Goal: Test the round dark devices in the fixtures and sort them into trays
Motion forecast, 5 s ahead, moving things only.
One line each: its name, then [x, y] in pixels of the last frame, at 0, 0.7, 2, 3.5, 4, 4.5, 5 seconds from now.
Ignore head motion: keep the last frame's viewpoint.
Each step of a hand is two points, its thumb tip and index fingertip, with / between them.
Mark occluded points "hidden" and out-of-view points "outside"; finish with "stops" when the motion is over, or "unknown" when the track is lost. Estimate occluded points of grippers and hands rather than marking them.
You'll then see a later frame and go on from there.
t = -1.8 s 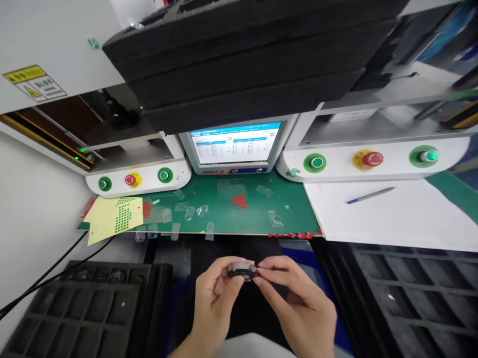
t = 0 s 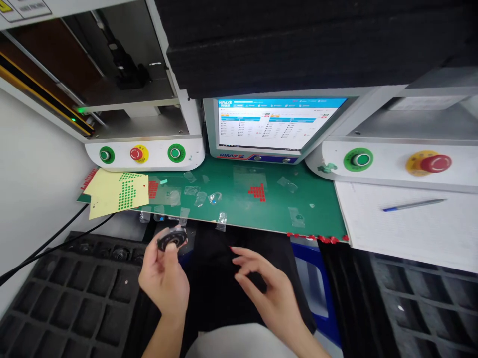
round dark device with silver rim: [173, 240] [200, 238] [225, 238] hidden hidden hidden hidden
clear plastic film piece: [221, 221] [225, 234] hidden hidden hidden hidden hidden
left hand: [173, 239]/[169, 231] [202, 233]/[206, 233] [226, 236]/[229, 232] unknown
right hand: [231, 274]/[237, 276] [223, 235]/[229, 256] [220, 244]/[220, 272] unknown

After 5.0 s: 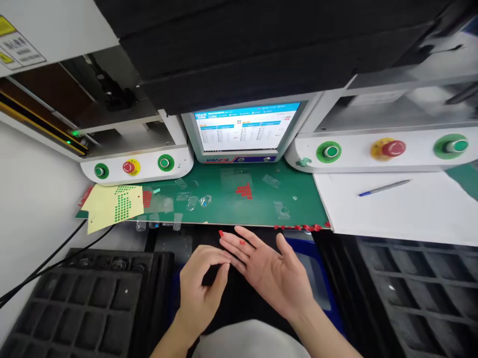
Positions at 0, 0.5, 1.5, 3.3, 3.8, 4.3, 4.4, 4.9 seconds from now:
left hand: [224, 261]/[232, 267] [220, 250]/[224, 255] [240, 251]/[247, 253] [126, 317]/[131, 310] outside outside outside outside
right hand: [278, 227]/[237, 227] [265, 252]/[239, 247] [274, 271]/[248, 238] unknown

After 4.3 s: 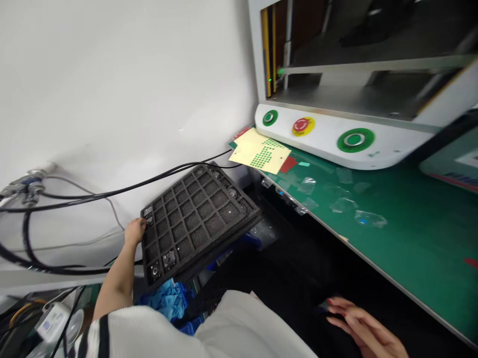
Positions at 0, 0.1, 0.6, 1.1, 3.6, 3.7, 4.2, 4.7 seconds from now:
clear plastic film piece: hidden hidden [167, 202] [347, 241] [370, 249] stops
clear plastic film piece: hidden hidden hidden hidden hidden [168, 202] [324, 216] [321, 214]
left hand: [149, 223]/[146, 220] [148, 222]/[146, 219] [172, 203]/[169, 209] [343, 241]/[336, 254] [150, 196]/[148, 197] [167, 195]/[168, 197] [330, 218]/[328, 222] [336, 213]/[334, 221]

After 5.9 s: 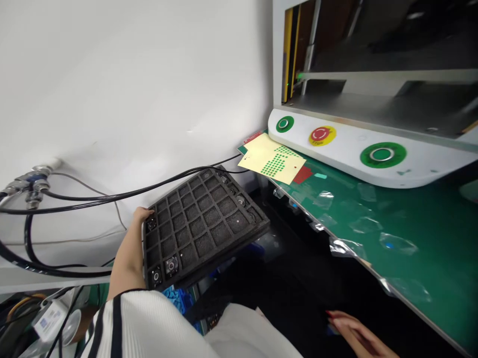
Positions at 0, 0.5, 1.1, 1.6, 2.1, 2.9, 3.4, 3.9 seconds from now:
round dark device with silver rim: [151, 214] [221, 206] outside outside outside hidden hidden outside
left hand: [159, 203]/[156, 204] [224, 199]/[219, 204] unknown

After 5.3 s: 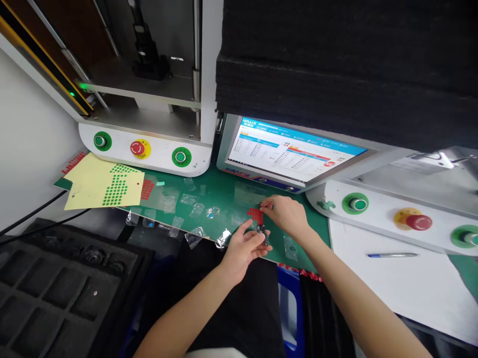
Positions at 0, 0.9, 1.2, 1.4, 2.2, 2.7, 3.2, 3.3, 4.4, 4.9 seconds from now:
round dark device with silver rim: [262, 236] [259, 234] [260, 235] [260, 235] [301, 337] outside outside outside [313, 338] [314, 339]
small red dot sticker: hidden hidden hidden [261, 207] [299, 286] [323, 310] [326, 317] [326, 318] outside [318, 354]
left hand: [268, 231]/[254, 220] [265, 229]/[253, 219] [266, 230]/[254, 218] [266, 230]/[254, 219] outside/[305, 274] outside/[331, 317] outside/[332, 316] outside/[333, 318] outside/[324, 313] outside/[330, 317]
right hand: [264, 208]/[261, 208] [264, 208]/[263, 207] [264, 207]/[262, 205] [266, 208]/[264, 206] [298, 281]/[310, 297] [319, 302]/[338, 315] [321, 309]/[332, 316] [321, 307]/[332, 307] outside outside

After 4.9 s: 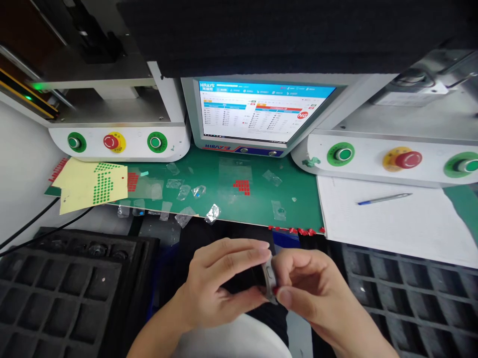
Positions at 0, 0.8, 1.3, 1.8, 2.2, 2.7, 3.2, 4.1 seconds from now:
round dark device with silver rim: [270, 277] [264, 278] [253, 275] [271, 286] [270, 289] [274, 290] [278, 295] [251, 241]
small red dot sticker: [276, 289] [269, 280] [251, 260] [273, 283] hidden hidden hidden hidden
left hand: [276, 298]/[276, 255] [272, 308]/[273, 254] [258, 263]/[263, 277] [272, 286]/[282, 293] [273, 293]/[295, 296] [275, 293]/[294, 296] [283, 298]/[293, 302] [258, 219]/[254, 241]
right hand: [272, 292]/[278, 300] [291, 325]/[283, 294] [297, 271]/[293, 279] [278, 282]/[279, 267] [276, 277]/[283, 272] [282, 283]/[290, 278] [282, 285]/[289, 287] [300, 245]/[306, 248]

